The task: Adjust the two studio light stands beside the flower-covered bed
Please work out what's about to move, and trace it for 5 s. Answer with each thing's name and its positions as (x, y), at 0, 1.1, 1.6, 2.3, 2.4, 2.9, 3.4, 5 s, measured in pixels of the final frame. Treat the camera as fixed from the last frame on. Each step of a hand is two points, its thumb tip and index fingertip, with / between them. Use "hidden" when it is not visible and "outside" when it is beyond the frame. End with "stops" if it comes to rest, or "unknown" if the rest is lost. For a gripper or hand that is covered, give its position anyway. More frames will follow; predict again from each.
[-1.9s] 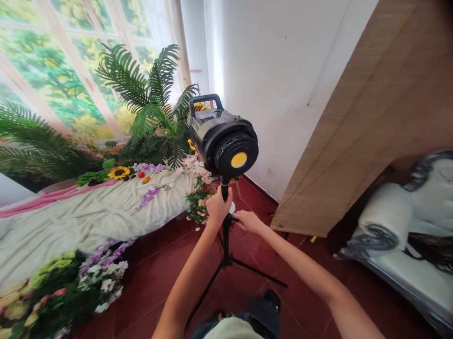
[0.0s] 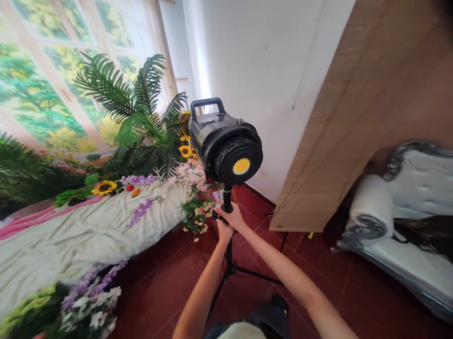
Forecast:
black ZHEYU LED studio light on tripod stand: (227, 190) (227, 158) stops
right hand: (216, 209)/(221, 208) (213, 178)/(218, 184) (219, 175)/(219, 181) (241, 224)/(242, 233) (242, 223)/(243, 233) (244, 226)/(243, 235) unknown

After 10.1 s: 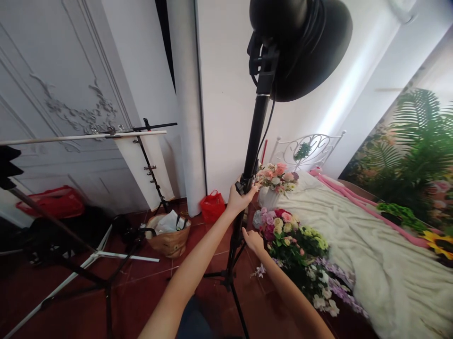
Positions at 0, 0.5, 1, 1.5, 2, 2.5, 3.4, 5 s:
black dome reflector lamp on tripod stand: (256, 137) (259, 135) (259, 136) (256, 135) (254, 139) (248, 172) (244, 195) (244, 198)
left hand: (257, 188)/(253, 184) (255, 187)/(251, 184) (255, 186)/(252, 184) (256, 187)/(253, 184) (257, 190)/(254, 188) (251, 207)/(249, 207) (247, 223)/(245, 224) (246, 226)/(244, 227)

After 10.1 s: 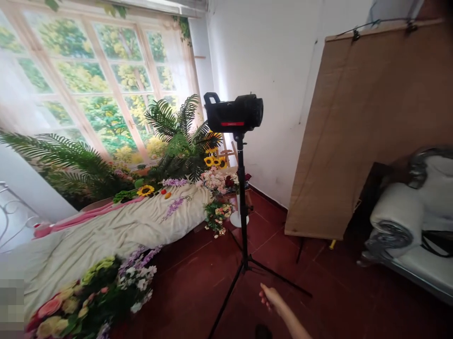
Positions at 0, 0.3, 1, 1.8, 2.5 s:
black ZHEYU LED studio light on tripod stand: (241, 165) (241, 165) (237, 159) (240, 168) (241, 175)
right hand: (256, 282)/(260, 294) (259, 216)/(260, 223) (253, 200)/(260, 203) (253, 197)/(253, 204) (250, 196)/(253, 201)

